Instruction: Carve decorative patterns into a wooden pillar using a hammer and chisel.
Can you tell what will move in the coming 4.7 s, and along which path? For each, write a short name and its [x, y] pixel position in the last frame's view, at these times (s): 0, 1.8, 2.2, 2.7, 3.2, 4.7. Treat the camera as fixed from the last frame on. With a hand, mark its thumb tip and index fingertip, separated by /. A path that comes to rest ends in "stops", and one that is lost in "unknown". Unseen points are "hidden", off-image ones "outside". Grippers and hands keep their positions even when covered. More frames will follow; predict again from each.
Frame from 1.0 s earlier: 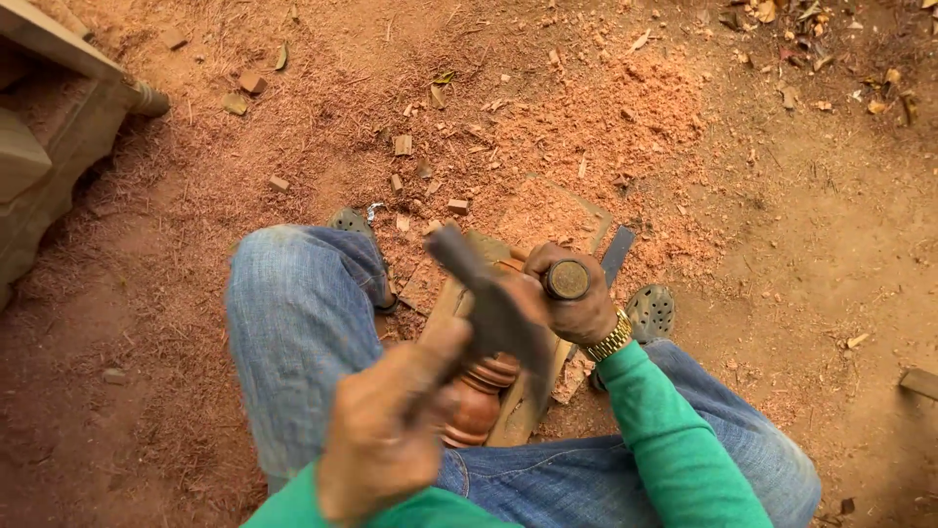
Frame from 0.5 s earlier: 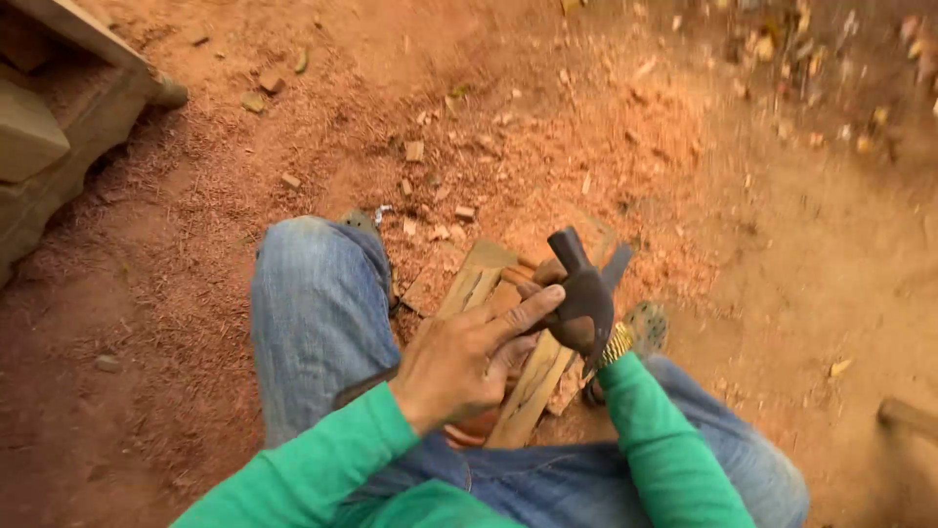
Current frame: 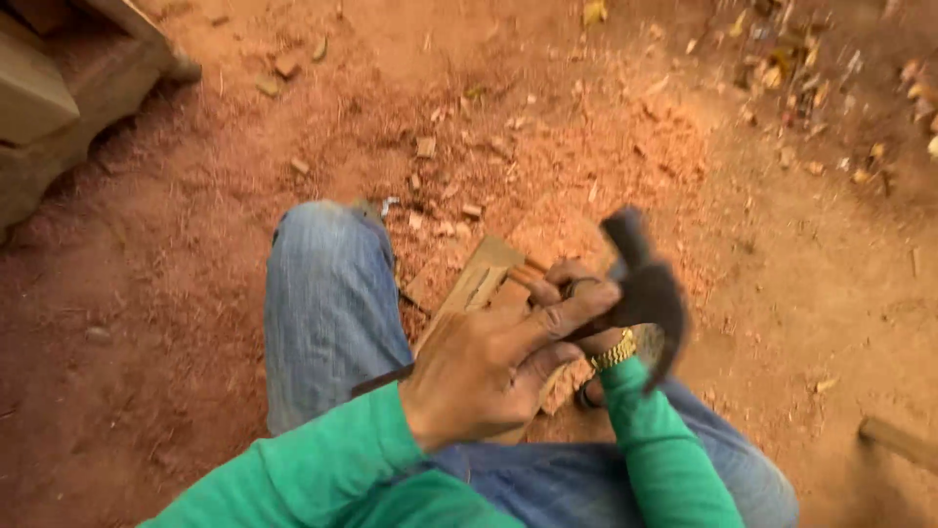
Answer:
claw hammer: [616, 305] hidden [504, 355] [543, 327] [549, 313] [419, 303]
wooden-handled chisel: hidden [541, 314] [555, 314] hidden hidden [559, 328]
right hand: [530, 297]/[525, 279] [507, 299]/[531, 315] [528, 296]/[533, 315] [525, 288]/[534, 308] [521, 300]/[531, 313] [525, 314]/[541, 329]

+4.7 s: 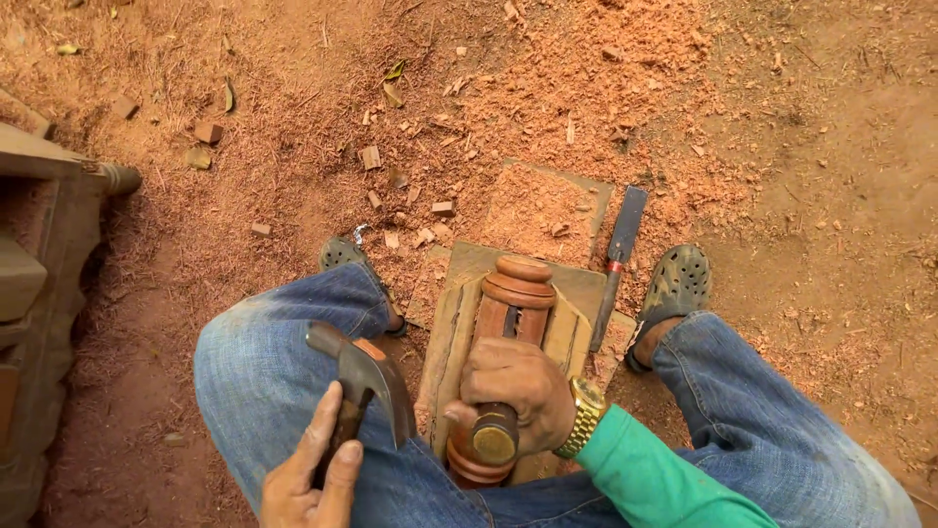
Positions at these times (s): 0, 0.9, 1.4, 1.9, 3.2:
claw hammer: [356, 393] [467, 467] [279, 410] [292, 405] [308, 386]
wooden-handled chisel: [500, 403] [504, 357] [458, 419] [464, 398] [473, 384]
left hand: [353, 443]/[332, 386] [434, 514]/[425, 475] [281, 453]/[244, 404] [292, 449]/[261, 399] [310, 433]/[279, 385]
right hand: [446, 407]/[482, 405] [467, 411]/[477, 406] [402, 447]/[438, 438] [413, 406]/[452, 406] [423, 384]/[461, 385]

